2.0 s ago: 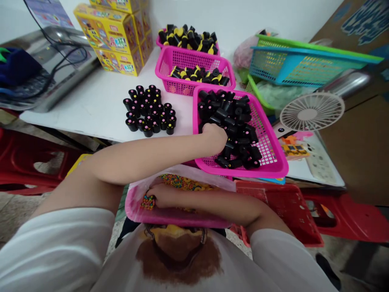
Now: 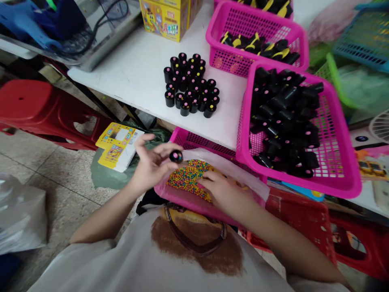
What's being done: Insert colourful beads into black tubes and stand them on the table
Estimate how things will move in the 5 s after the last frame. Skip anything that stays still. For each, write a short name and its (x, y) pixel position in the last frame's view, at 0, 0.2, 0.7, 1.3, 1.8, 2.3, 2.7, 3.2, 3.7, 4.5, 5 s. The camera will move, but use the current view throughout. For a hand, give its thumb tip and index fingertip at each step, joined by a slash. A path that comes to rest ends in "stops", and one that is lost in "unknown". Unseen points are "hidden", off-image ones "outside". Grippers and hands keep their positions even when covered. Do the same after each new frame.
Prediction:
black tube with pink dot: (176, 157) (163, 117) (171, 99) (171, 99) (171, 99) (171, 99) (171, 99) (171, 99) hidden hidden hidden
black tube with pink dot: hidden hidden hidden hidden (209, 149) (188, 182) (188, 182) (163, 113) (171, 95) stops
left hand: (180, 164)/(162, 142) (175, 124)/(151, 97) (185, 101)/(163, 65) (241, 145)/(252, 153) (212, 157)/(229, 133) (187, 189)/(191, 168) (186, 192)/(201, 174) (169, 122)/(152, 95) (184, 97)/(158, 64) unknown
right hand: (211, 186)/(197, 187) (203, 185)/(197, 188) (178, 184)/(174, 182) (179, 182)/(170, 179) (198, 186)/(191, 181) (208, 183)/(192, 177) (215, 183)/(191, 177) (199, 181)/(193, 182) (179, 181)/(175, 183) (180, 182)/(172, 182) (193, 181)/(185, 179)

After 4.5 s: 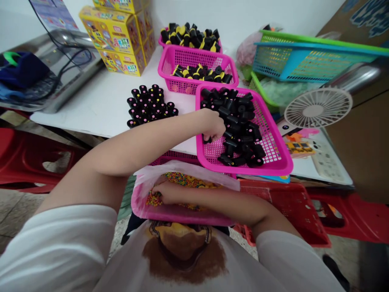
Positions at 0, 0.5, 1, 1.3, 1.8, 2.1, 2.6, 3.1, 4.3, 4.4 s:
black tube with pink dot: hidden (162, 168) (164, 196) (164, 194) (125, 127) (127, 123) stops
right hand: (163, 199)/(154, 201) (172, 195)/(165, 195) (172, 193)/(163, 193) (183, 194)/(166, 196) (178, 192)/(174, 195) (169, 195)/(165, 198) (161, 197)/(158, 201) (164, 199)/(154, 201) (179, 189)/(165, 189) (181, 189)/(168, 189)

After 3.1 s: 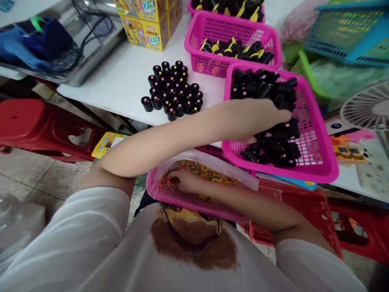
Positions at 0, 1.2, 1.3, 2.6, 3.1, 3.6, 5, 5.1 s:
black tube with pink dot: hidden (176, 177) (173, 173) hidden (162, 112) (162, 112) hidden hidden
black tube with yellow dot: hidden hidden hidden hidden (186, 157) (177, 178) (153, 113) (154, 111)
right hand: (176, 184)/(166, 185) (194, 178)/(180, 176) (196, 178)/(182, 176) (175, 182)/(170, 185) (177, 184)/(166, 184) (190, 177)/(179, 174) (195, 179)/(188, 181) (192, 178)/(187, 179)

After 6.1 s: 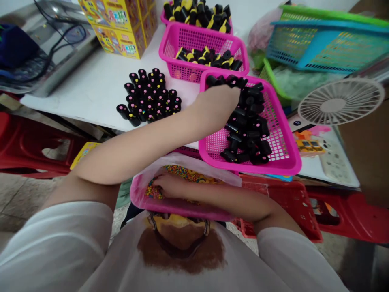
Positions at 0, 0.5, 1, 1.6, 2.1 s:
black tube with pink dot: hidden (154, 192) (164, 184) stops
left hand: (216, 116)/(225, 106) (153, 195)/(161, 188) (164, 188)/(171, 179) stops
right hand: (161, 190)/(153, 192) (168, 189)/(161, 188) (170, 184)/(165, 188) (172, 191)/(165, 195) (184, 187)/(165, 192)

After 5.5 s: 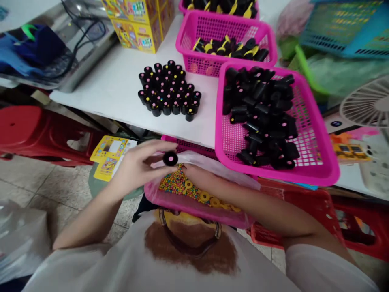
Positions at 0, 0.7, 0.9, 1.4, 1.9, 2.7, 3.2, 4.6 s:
black tube with pink dot: (170, 159) (152, 181) (157, 188) (169, 184) (161, 126) hidden hidden hidden
black tube with pink dot: hidden hidden hidden hidden hidden hidden (219, 114) (150, 150)
left hand: (176, 168)/(177, 149) (154, 186)/(156, 177) (161, 192)/(164, 183) (172, 189)/(172, 180) (166, 133)/(162, 120) (238, 111)/(247, 100) (216, 116)/(221, 109) (155, 156)/(149, 135)
right hand: (174, 175)/(173, 169) (169, 187)/(158, 190) (173, 187)/(166, 187) (172, 177)/(172, 180) (190, 179)/(185, 182) (169, 185)/(167, 187) (174, 185)/(165, 185) (196, 183)/(185, 185)

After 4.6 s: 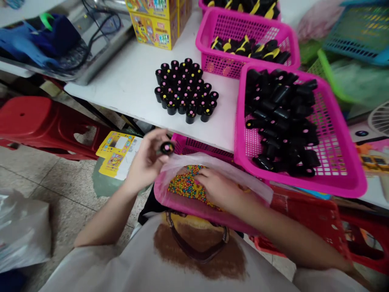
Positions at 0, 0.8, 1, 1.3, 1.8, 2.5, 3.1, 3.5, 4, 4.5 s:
black tube with pink dot: (167, 148) (171, 111) (171, 111) (171, 111) (171, 111) (171, 111) hidden hidden hidden hidden
black tube with yellow dot: hidden hidden hidden hidden (183, 185) (165, 139) (165, 108) stops
black tube with pink dot: hidden hidden hidden hidden hidden hidden hidden hidden (235, 149) (165, 176)
left hand: (171, 155)/(167, 133) (247, 113)/(254, 109) (258, 124)/(264, 115) (265, 126)/(275, 116) (188, 191)/(195, 185) (173, 146)/(165, 130) (172, 101)/(155, 87) (262, 161)/(267, 155) (240, 158)/(245, 150) (169, 183)/(170, 172)
right hand: (207, 186)/(195, 186) (177, 187)/(170, 186) unknown

